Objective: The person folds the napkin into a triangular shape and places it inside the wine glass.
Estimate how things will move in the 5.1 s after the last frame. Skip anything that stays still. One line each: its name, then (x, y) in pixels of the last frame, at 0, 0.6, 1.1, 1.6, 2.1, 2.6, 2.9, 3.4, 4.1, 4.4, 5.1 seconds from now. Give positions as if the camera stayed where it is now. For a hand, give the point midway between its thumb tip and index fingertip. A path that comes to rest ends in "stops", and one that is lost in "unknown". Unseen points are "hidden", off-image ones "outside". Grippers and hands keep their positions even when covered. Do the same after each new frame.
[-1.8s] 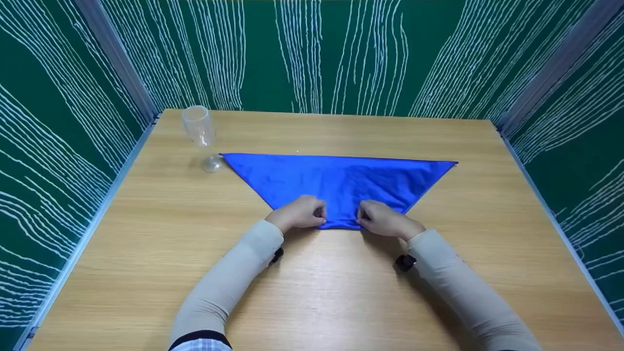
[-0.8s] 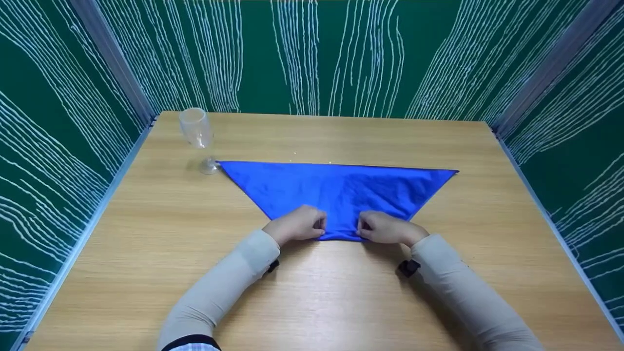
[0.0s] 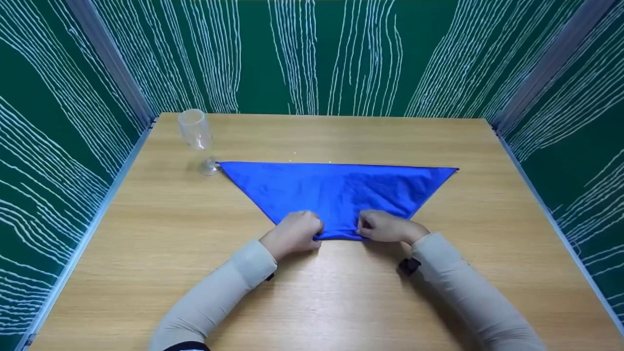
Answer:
left hand: (328, 237) (330, 228) (329, 226) (328, 226) (324, 222) (327, 220) (330, 218) (330, 220) (331, 230) (331, 235) (331, 223)

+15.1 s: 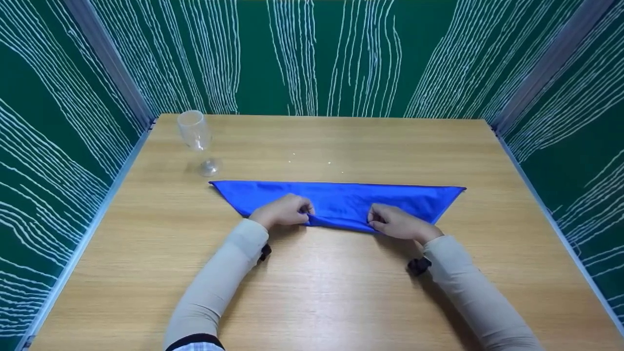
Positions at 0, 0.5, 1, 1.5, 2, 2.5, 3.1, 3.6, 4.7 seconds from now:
left hand: (322, 216) (322, 215) (320, 213) (317, 212) (317, 212) (317, 220) (317, 224) (318, 230) (317, 220)

